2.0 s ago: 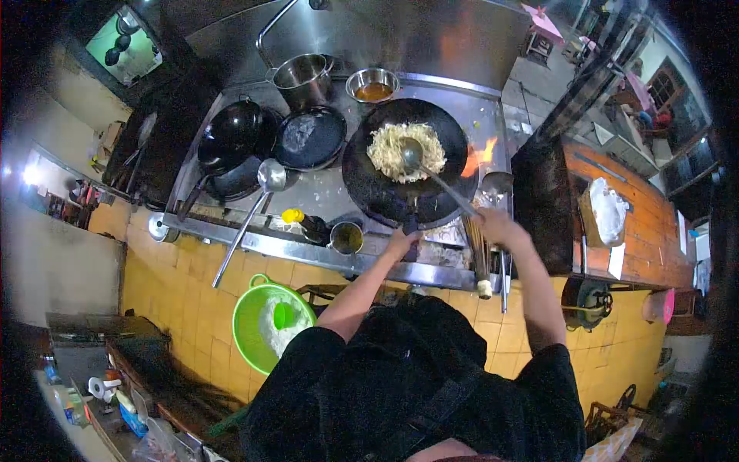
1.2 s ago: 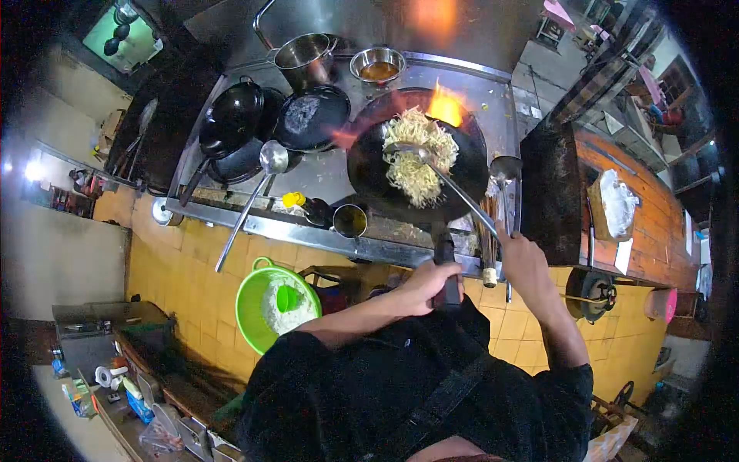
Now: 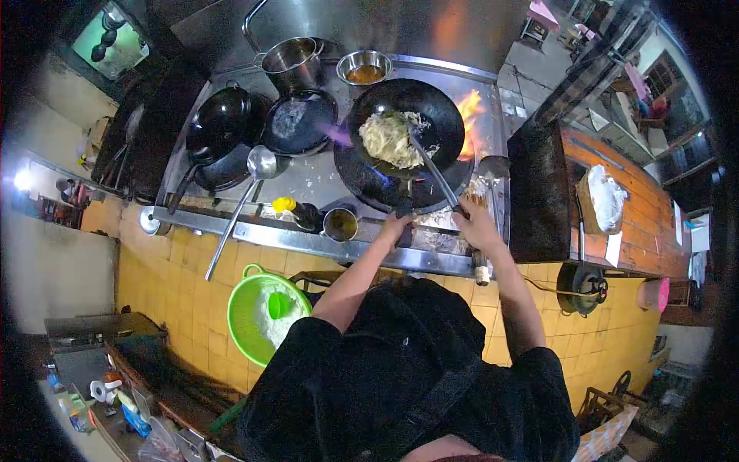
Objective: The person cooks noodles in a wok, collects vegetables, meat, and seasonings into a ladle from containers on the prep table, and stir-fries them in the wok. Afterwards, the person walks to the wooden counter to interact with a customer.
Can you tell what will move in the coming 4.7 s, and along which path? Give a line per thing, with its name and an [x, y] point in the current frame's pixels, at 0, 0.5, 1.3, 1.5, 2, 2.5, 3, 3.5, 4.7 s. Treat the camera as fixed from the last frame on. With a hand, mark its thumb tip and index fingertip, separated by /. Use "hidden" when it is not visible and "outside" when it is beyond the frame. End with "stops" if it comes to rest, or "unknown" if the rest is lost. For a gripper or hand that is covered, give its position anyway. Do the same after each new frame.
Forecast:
black wok with handle: [402, 147] [401, 152] [416, 157] [413, 162] [418, 162] [417, 161] [405, 151] [404, 139] [414, 155]
long steel ladle with dark grip: [430, 161] [434, 175] [441, 179] [438, 194] [440, 185] [438, 187] [453, 149] [457, 158] [435, 187]
stir-fried noodles: [390, 139] [393, 145] [413, 139] [407, 154] [413, 145] [408, 139] [402, 143] [403, 140] [410, 150]
left hand: [416, 215]/[411, 217] [427, 206]/[428, 216] [441, 258]/[439, 266] [423, 216]/[422, 228] [431, 243]/[429, 249] [445, 255]/[445, 262] [422, 229]/[417, 233] [414, 214]/[409, 213] [441, 251]/[441, 261]
right hand: [456, 216]/[460, 197] [495, 231]/[486, 209] [493, 258]/[491, 232] [494, 258]/[488, 236] [483, 249]/[484, 235] [490, 255]/[485, 231] [505, 245]/[503, 215] [462, 231]/[470, 218] [490, 257]/[489, 227]

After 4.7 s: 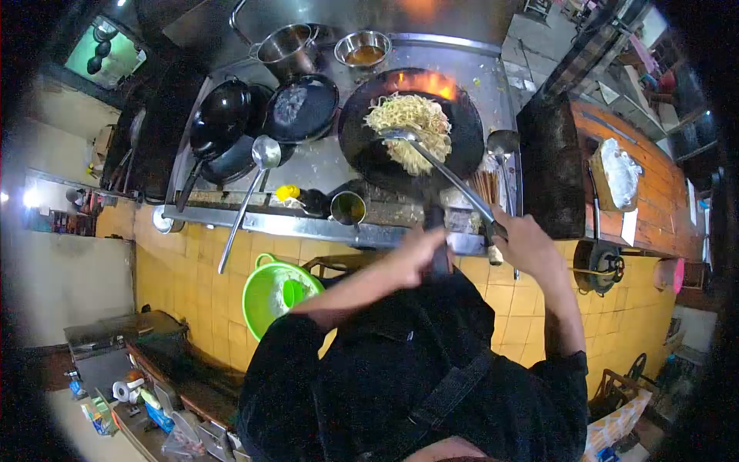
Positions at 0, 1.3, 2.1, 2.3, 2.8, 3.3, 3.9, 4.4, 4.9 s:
long steel ladle with dark grip: [439, 165] [445, 167] [445, 164] [448, 163] [463, 139] [468, 147] [448, 174] [470, 201] [572, 401]
left hand: [449, 231]/[449, 242] [430, 192]/[430, 201] [426, 206]/[425, 211] [444, 236]/[444, 245] [422, 211]/[418, 215] [415, 207]/[405, 208] [417, 252]/[410, 245] [456, 272]/[451, 269] [526, 423]/[522, 422]
right hand: [500, 236]/[498, 205] [495, 229]/[495, 206] [501, 225]/[497, 208] [500, 228]/[495, 208] [513, 234]/[520, 196] [479, 207]/[484, 190] [462, 226]/[459, 231] [478, 277]/[482, 258] [512, 432]/[527, 427]

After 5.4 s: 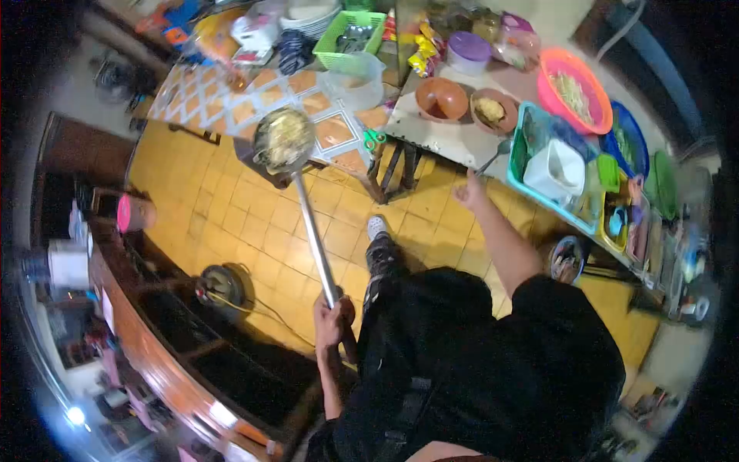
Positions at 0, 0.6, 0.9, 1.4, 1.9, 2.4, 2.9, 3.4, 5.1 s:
long steel ladle with dark grip: [305, 208] [427, 125] [477, 127] [506, 138] [505, 145] [508, 147] [507, 141] [486, 122] [487, 100]
metal tablespoon: [492, 158] [508, 152] [537, 125] [550, 135] [559, 133] [557, 139] [567, 138] [600, 151] [517, 126]
left hand: [344, 295]/[340, 298] [364, 207]/[360, 203] [409, 195]/[400, 191] [444, 197]/[434, 190] [438, 199]/[429, 193] [438, 197]/[429, 188] [437, 193]/[427, 186] [418, 183]/[414, 179] [476, 179]/[469, 178]
right hand: [469, 165]/[465, 177] [532, 173]/[525, 174] [556, 145]/[556, 140] [565, 160]/[563, 155] [569, 161]/[569, 154] [577, 160]/[570, 156] [592, 165]/[585, 161] [676, 169]/[664, 163] [569, 169]/[570, 166]

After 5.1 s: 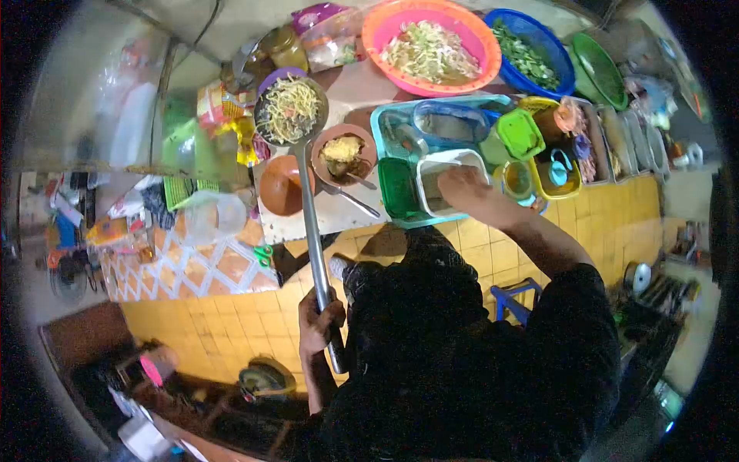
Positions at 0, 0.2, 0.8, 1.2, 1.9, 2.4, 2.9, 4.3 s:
long steel ladle with dark grip: [307, 191] [324, 196] [343, 211] [346, 215] [366, 220] [364, 226] [360, 227] [384, 238]
left hand: [336, 304]/[332, 302] [368, 298]/[363, 297] [402, 306]/[395, 306] [400, 313]/[394, 313] [407, 319]/[399, 317] [408, 326]/[398, 325] [403, 325]/[396, 323] [410, 343]/[401, 333]
right hand: [460, 176]/[459, 174] [456, 191]/[453, 185] [460, 186]/[464, 184] [454, 188]/[455, 187] [459, 182]/[459, 182] [454, 178]/[454, 173] [454, 188]/[455, 187] [480, 148]/[472, 147]

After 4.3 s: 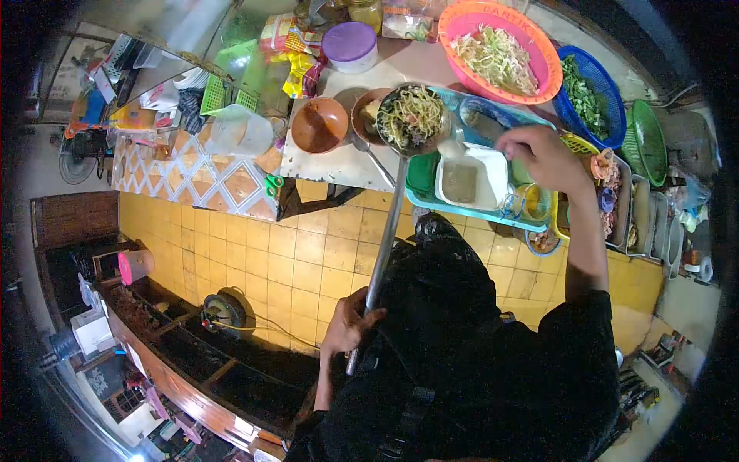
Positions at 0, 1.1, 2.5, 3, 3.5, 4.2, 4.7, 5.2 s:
long steel ladle with dark grip: [396, 202] [394, 194] [411, 194] [457, 184] [474, 182] [484, 187] [504, 166] [525, 164]
small seasoning spoon: [465, 147] [479, 190] hidden hidden hidden hidden hidden hidden
sauce bottle with orange cap: [603, 169] [603, 169] [603, 169] [600, 161] [606, 130] [611, 132] [607, 141] [590, 203]
left hand: [383, 311]/[378, 298] [386, 301]/[379, 293] [388, 316]/[381, 312] [412, 306]/[405, 293] [421, 303]/[419, 281] [435, 292]/[429, 276] [450, 277]/[438, 269] [469, 266]/[453, 259]
right hand: [514, 152]/[507, 148] [503, 183]/[499, 181] [554, 182]/[558, 167] [615, 158]/[607, 149] [597, 135]/[605, 113] [576, 124]/[565, 99] [587, 148]/[610, 130] [598, 204]/[618, 194]

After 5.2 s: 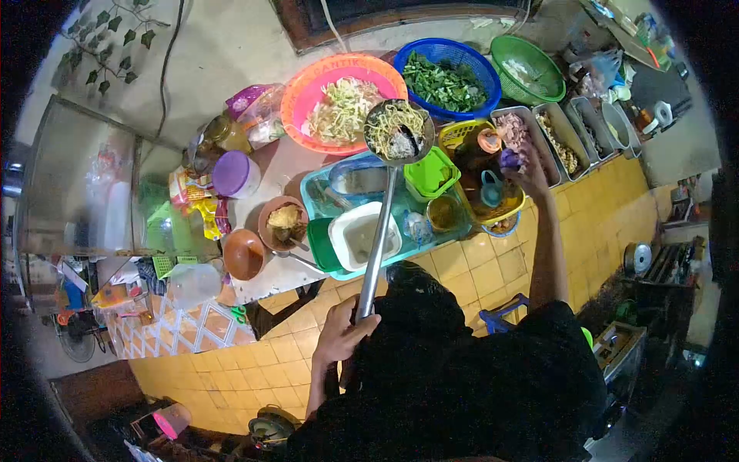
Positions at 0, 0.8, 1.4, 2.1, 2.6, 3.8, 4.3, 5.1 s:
long steel ladle with dark grip: [386, 204] [416, 233] [444, 237] [483, 181] [443, 324] outside outside hidden
sauce bottle with purple cap: [510, 162] [524, 139] [516, 151] [522, 126] [520, 180] hidden hidden hidden
left hand: [379, 318]/[368, 317] [398, 328]/[387, 330] [426, 329]/[416, 329] [476, 289]/[464, 289] [472, 371]/[457, 349] outside outside outside
right hand: [505, 168]/[520, 143] [499, 147]/[490, 118] [510, 168]/[522, 128] [526, 145]/[530, 109] [507, 163]/[511, 134] [418, 403]/[414, 396] [404, 398]/[407, 391] [268, 445]/[271, 445]

